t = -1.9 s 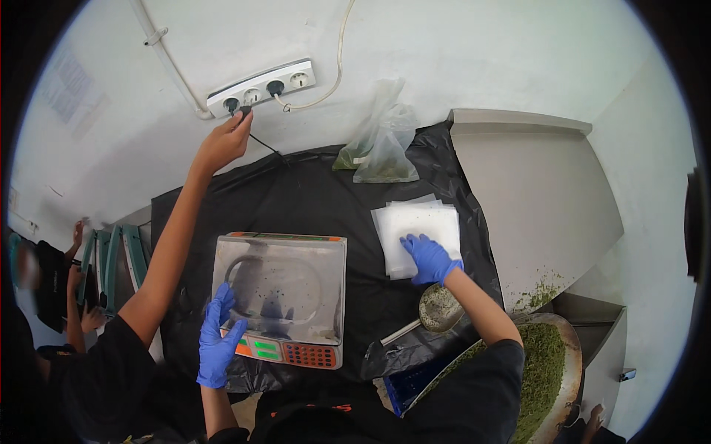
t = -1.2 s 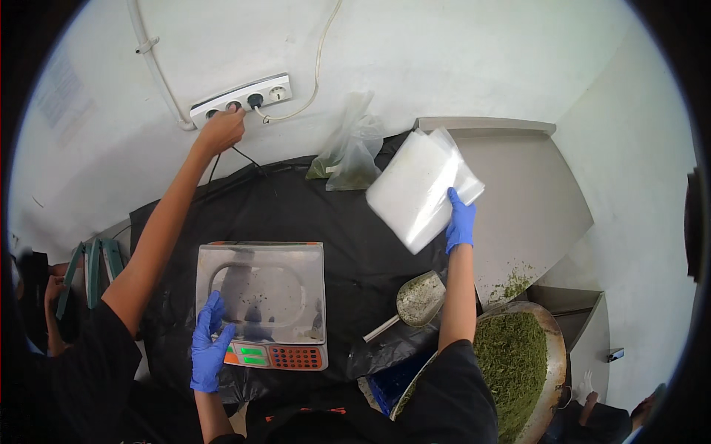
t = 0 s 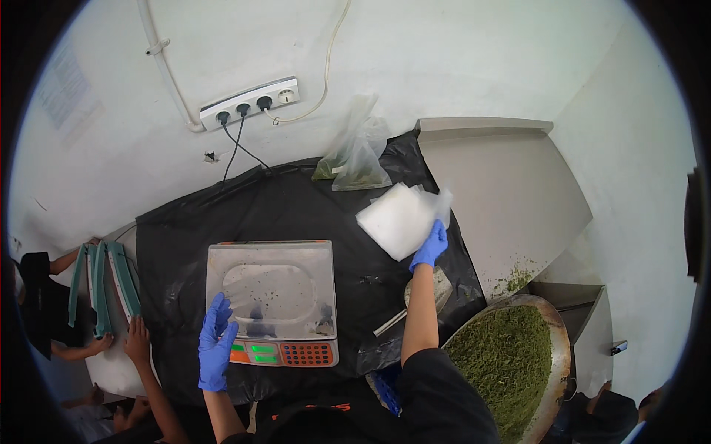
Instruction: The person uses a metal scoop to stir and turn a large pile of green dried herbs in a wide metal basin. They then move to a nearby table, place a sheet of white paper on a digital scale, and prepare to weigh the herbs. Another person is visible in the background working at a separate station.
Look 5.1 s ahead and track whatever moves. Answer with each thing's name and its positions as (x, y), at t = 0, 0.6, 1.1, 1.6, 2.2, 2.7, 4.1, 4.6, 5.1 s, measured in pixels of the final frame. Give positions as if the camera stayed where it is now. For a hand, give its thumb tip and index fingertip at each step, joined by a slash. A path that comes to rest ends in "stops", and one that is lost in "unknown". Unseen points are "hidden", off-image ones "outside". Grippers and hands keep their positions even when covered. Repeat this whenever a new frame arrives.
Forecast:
stack of plastic bags: (398, 221) (347, 265) stops
clear plastic bag with white label: (438, 208) (402, 207) (293, 272) (305, 293) (273, 292) stops
left hand: (235, 328)/(220, 297) (220, 306)/(226, 287) (233, 290)/(231, 269) (234, 292)/(240, 287) (206, 267)/(191, 258) (164, 332)/(161, 324) (174, 334)/(171, 326) stops
right hand: (436, 221)/(433, 216) (418, 241)/(400, 215) (317, 289)/(306, 265) (370, 306)/(353, 280) (381, 334)/(391, 318) (334, 368)/(340, 348) (334, 362)/(334, 347) (338, 363)/(335, 346) (340, 364)/(339, 348)

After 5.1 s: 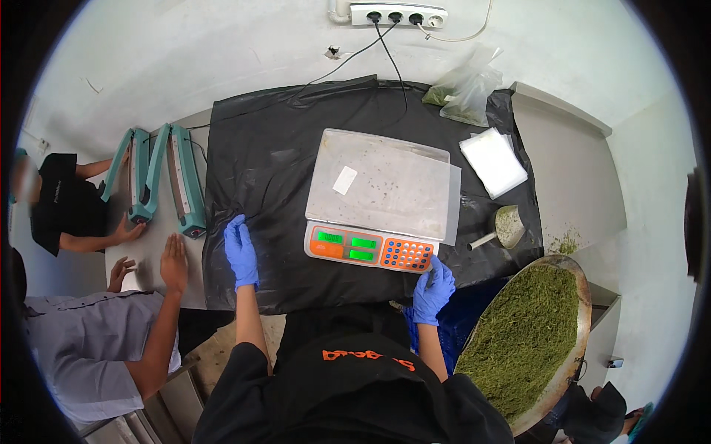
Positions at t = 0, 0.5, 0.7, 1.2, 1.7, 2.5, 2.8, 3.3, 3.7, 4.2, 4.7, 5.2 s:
clear plastic bag with white label: (387, 184) (387, 184) (387, 184) (387, 184) (385, 186) (442, 156) (478, 149) (493, 152) (488, 151) (490, 161) (498, 175) (451, 146)
black power cord: (399, 74) (399, 74) (399, 74) (399, 74) (399, 74) (399, 74) (276, 97) (258, 30) (269, 84) (390, 63) stops
left hand: (242, 226)/(242, 217) (243, 226)/(242, 217) (241, 227)/(239, 218) (240, 223)/(240, 215) (233, 232)/(232, 224) (286, 176)/(294, 181) (259, 103)/(262, 100) (249, 30)/(253, 32) (231, 96)/(253, 95) (278, 140)/(285, 162) (323, 134)/(343, 147) (319, 135)/(342, 148)
right hand: (428, 274)/(435, 255) (424, 276)/(431, 255) (423, 277)/(430, 255) (472, 207)/(477, 200) (459, 195)/(457, 196) (554, 114)/(537, 99) (571, 146)/(558, 134) (564, 150)/(555, 139) (566, 155)/(557, 144) (560, 158)/(551, 148) (564, 167)/(553, 155) (465, 94)/(449, 91)

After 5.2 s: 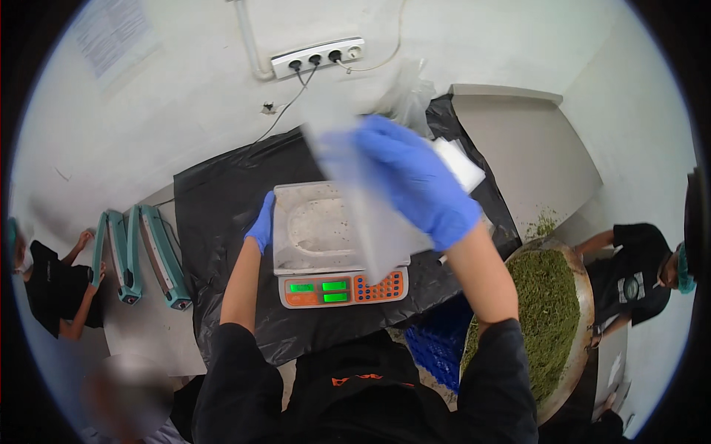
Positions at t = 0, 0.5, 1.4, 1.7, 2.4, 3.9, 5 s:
clear plastic bag with white label: (361, 194) (328, 215) (368, 216) stops
digital scale with orange keypad: (339, 242) (345, 246) (352, 235) (369, 237) (373, 242) stops
left hand: (272, 193)/(297, 199) (265, 198)/(291, 203) (267, 194)/(295, 198) (291, 181)/(323, 190) (309, 194)/(328, 203) (244, 220)/(248, 217) (210, 193)/(212, 185)
right hand: (366, 136)/(353, 138) (400, 167)/(395, 170) (416, 194)/(386, 201) (437, 195)/(408, 204) (440, 203)/(417, 214) (477, 222)/(479, 213) (476, 240)/(477, 234)

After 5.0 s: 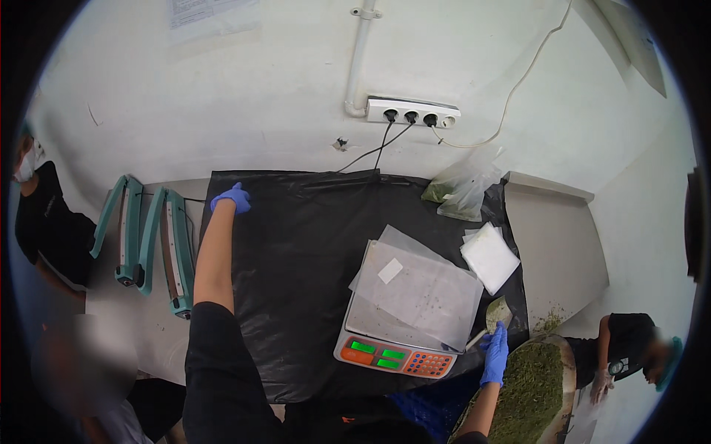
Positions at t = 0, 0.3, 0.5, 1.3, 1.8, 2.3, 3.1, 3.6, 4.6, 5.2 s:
clear plastic bag with white label: (418, 289) (418, 289) (418, 289) (418, 289) (418, 289) (418, 289) (418, 289) (427, 303) (448, 344) (425, 381)
black power cord: (379, 158) (379, 158) (379, 158) (298, 161) (287, 154) (373, 164) stops
black power cord: (344, 168) (345, 168) (346, 169) (345, 171) (306, 166) (338, 183) stops
left hand: (247, 207)/(249, 197) (253, 207)/(248, 204) (284, 218)/(273, 218) (243, 194)/(230, 188) (224, 178)/(211, 168) (262, 225)/(264, 229) (392, 290)/(397, 291) (389, 347)/(388, 341) (398, 364)/(401, 360) (414, 325)/(420, 331)
right hand: (498, 329)/(498, 322) (494, 330)/(494, 323) (493, 335)/(493, 327) (495, 340)/(495, 332) (496, 341)/(498, 333) (495, 348)/(492, 342) (492, 357)/(477, 358) (461, 304)/(456, 305) (485, 365)/(488, 364) (470, 393)/(465, 387)

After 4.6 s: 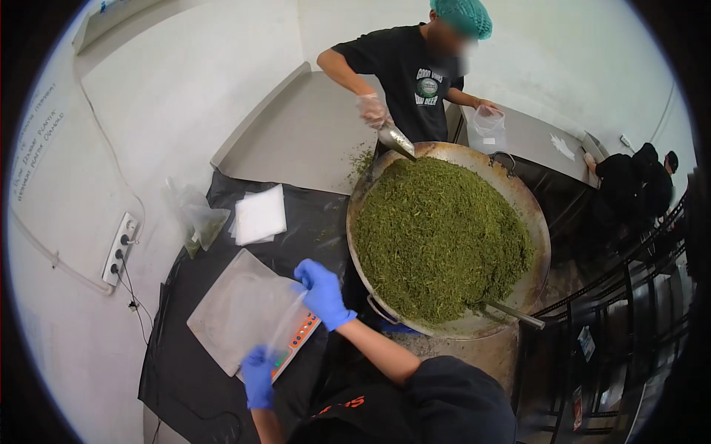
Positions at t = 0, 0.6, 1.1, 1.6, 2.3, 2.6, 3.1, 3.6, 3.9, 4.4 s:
clear plastic bag with white label: (256, 314) (288, 343) (330, 317) (323, 306) (343, 271) (398, 260) (433, 246) (446, 246) (465, 241) (463, 236)
long-handled metal spatula: (505, 310) (505, 310) (505, 310) (504, 313) (504, 291) (503, 281) (542, 253) (540, 221) (537, 201) (566, 198)
left hand: (272, 355)/(271, 350) (238, 330)/(252, 324) (306, 311)/(318, 305) (314, 313)/(309, 280) (369, 278)/(323, 241) (416, 262)/(392, 224) (449, 241)/(432, 214) (467, 249)/(455, 208) (477, 255)/(458, 214) (470, 249)/(453, 204)
right hand: (298, 285)/(297, 282) (325, 309)/(314, 311) (333, 306)/(316, 302) (519, 318)/(520, 320) (498, 280)/(500, 287) (494, 267)/(496, 278) (532, 240)/(534, 255) (521, 223)/(526, 228) (524, 208)/(526, 208) (559, 193)/(561, 196)

